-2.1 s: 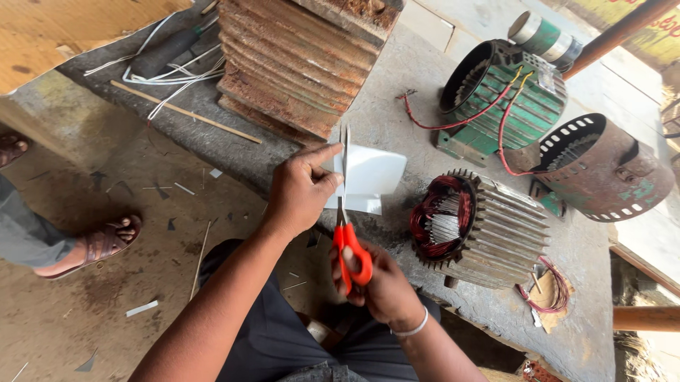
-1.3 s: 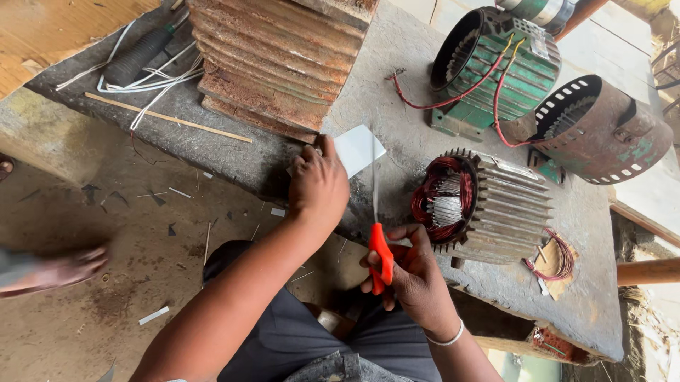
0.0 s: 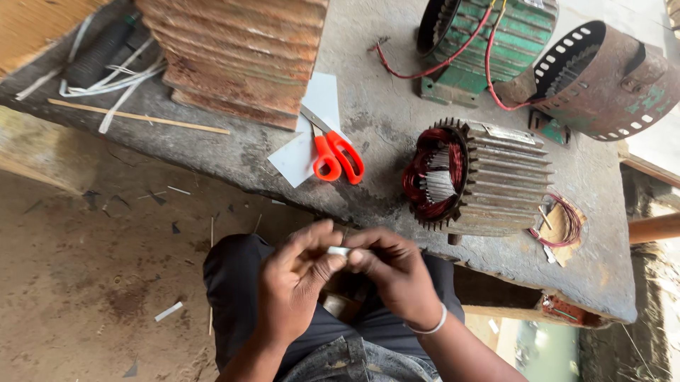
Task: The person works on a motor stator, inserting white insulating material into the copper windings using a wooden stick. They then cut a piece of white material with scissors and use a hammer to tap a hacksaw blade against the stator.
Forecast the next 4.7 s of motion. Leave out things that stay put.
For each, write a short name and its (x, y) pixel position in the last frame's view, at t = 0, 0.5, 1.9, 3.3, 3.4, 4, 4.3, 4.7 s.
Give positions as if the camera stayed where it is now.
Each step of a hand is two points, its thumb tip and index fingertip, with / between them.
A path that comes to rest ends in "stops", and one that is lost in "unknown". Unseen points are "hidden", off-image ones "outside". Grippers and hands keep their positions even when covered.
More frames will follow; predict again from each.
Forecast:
small white insulation strip: (339, 251) (358, 267) (340, 280) hidden hidden hidden hidden hidden
left hand: (334, 259)/(329, 229) (350, 278)/(354, 261) (356, 286)/(351, 278) (435, 159)/(435, 153) (432, 160)/(432, 155) (437, 145)/(434, 152) (438, 151)/(435, 154) (430, 155)/(429, 151)
right hand: (351, 255)/(345, 245) (357, 283)/(356, 258) (365, 277)/(364, 267) (514, 171)/(525, 139) (524, 168)/(518, 149) (522, 176)/(512, 163) (520, 176)/(510, 163) (517, 173)/(507, 159)

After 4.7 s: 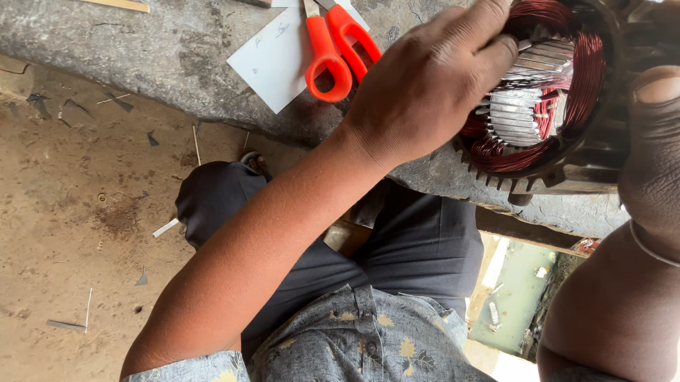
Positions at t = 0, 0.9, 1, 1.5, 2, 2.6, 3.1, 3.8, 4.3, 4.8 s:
finned motor stator with copper windings: (582, 87) (591, 89) (587, 90) (589, 87) (586, 82) (575, 92) (566, 95) (581, 90) (593, 90) (595, 92)
left hand: (501, 53)/(501, 44) (507, 45)/(515, 35) (508, 42)/(517, 34) (507, 41)/(514, 35) (533, 45)/(514, 59) (499, 38)/(503, 31) (504, 32)/(490, 42) (518, 38)/(515, 34) (529, 82)/outside (528, 67)/outside
right hand: (659, 91)/(633, 60) (647, 82)/(662, 36) (643, 79)/(660, 35) (647, 90)/(653, 41) (632, 82)/(645, 29) (631, 63)/outside (607, 86)/(653, 8) (654, 83)/outside unknown

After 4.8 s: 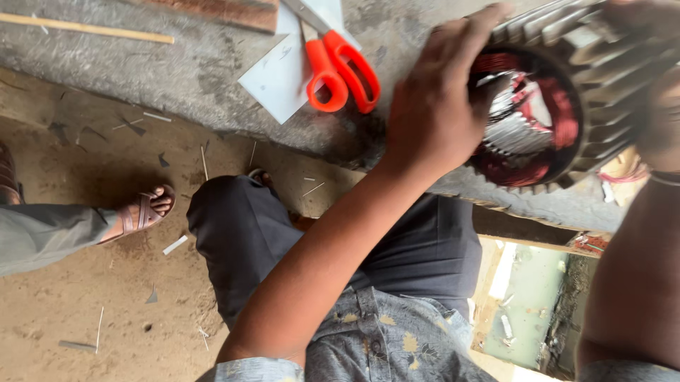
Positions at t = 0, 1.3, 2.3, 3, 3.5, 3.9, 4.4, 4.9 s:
finned motor stator with copper windings: (561, 93) (520, 123) (518, 110) (527, 106) (556, 95) (559, 88) (550, 63) (500, 42)
left hand: (503, 76)/(493, 15) (437, 105)/(444, 92) (447, 90)/(451, 86) (477, 72)/(462, 34) (478, 86)/(474, 66) (485, 83)/(480, 70) (478, 87)/(457, 20) (493, 106)/(494, 57)
right hand: (670, 94)/(616, 22) (617, 114)/(580, 88) (621, 116)/(572, 86) (650, 112)/(586, 77) unknown

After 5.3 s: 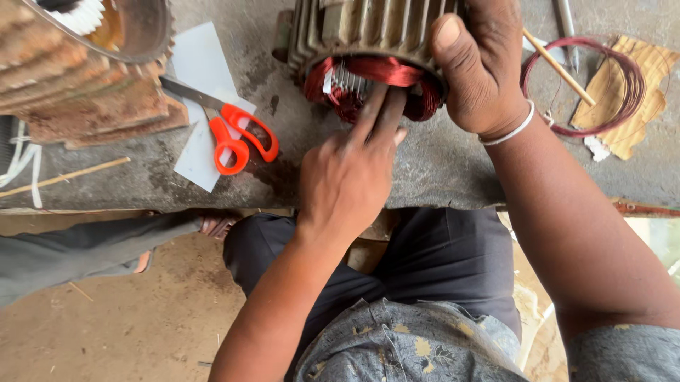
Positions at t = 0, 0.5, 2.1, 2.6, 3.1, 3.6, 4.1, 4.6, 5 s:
finned motor stator with copper windings: (367, 45) (368, 26) (393, 73) stops
yellow and black hacksaw blade: hidden hidden hidden hidden (229, 127) (295, 199) (305, 204) stops
metal rod hammer: hidden hidden hidden (143, 361) (256, 241) (401, 211) (346, 248) (360, 220) (361, 212)
left hand: (397, 135)/(394, 96) (333, 91)/(273, 50) (259, 259)/(204, 297) (227, 265)/(126, 260) (312, 299)/(283, 283) (266, 333)/(260, 320) (268, 355)/(273, 346) (283, 342)/(295, 339) (299, 340)/(302, 321)
right hand: (447, 34)/outside (431, 23)/outside unknown

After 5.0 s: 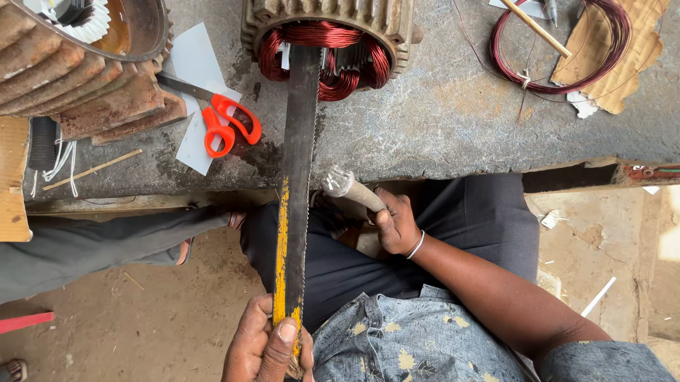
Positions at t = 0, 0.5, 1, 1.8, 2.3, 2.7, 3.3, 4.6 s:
metal rod hammer: (361, 196) (368, 190) (375, 191) (352, 195) (387, 196) (409, 189) (388, 177) (331, 176)
left hand: (291, 313)/(299, 298) (294, 316)/(302, 300) (293, 312)/(298, 304) (294, 314)/(305, 311) (296, 321)/(301, 311) (295, 322)/(302, 312) (290, 338)/(295, 327) (290, 333)/(296, 323)
right hand: (379, 217)/(367, 210) (382, 216)/(367, 210) (385, 216)/(368, 212) (373, 220)/(362, 216) (392, 223)/(377, 226) (395, 221)/(380, 224) (394, 216)/(378, 222) (362, 216)/(364, 228)

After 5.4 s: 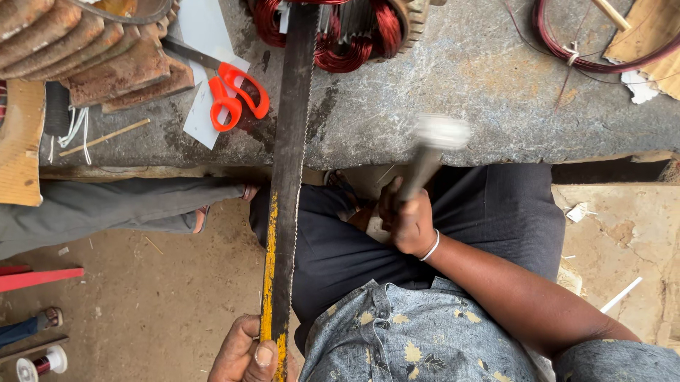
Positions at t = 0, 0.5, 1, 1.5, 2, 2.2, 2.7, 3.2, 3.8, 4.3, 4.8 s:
yellow and black hacksaw blade: (286, 183) (274, 182) (272, 194) (269, 185) (274, 185) (274, 184) (290, 165) (282, 163) (261, 180) (269, 174) (286, 165)
metal rod hammer: (422, 170) (396, 184) (395, 192) (343, 199) (356, 190) (357, 189) (372, 178) (342, 171) (357, 178) (358, 174) (433, 170)
left hand: (269, 344)/(276, 329) (245, 346)/(251, 326) (264, 372)/(257, 352) (254, 369)/(254, 346) (257, 361)/(253, 337) (258, 358)/(255, 337) (284, 313)/(291, 301) (281, 310)/(290, 308) (255, 339)/(256, 327) (272, 331)/(274, 318) (289, 315)/(296, 302)
right hand: (392, 210)/(384, 215) (403, 212)/(389, 217) (404, 215)/(382, 211) (372, 221)/(364, 219) (381, 215)/(360, 207) (383, 216)/(361, 206) (393, 212)/(376, 213) (378, 210)/(369, 214) (386, 213)/(364, 204) (390, 212)/(364, 199) (416, 210)/(389, 212)

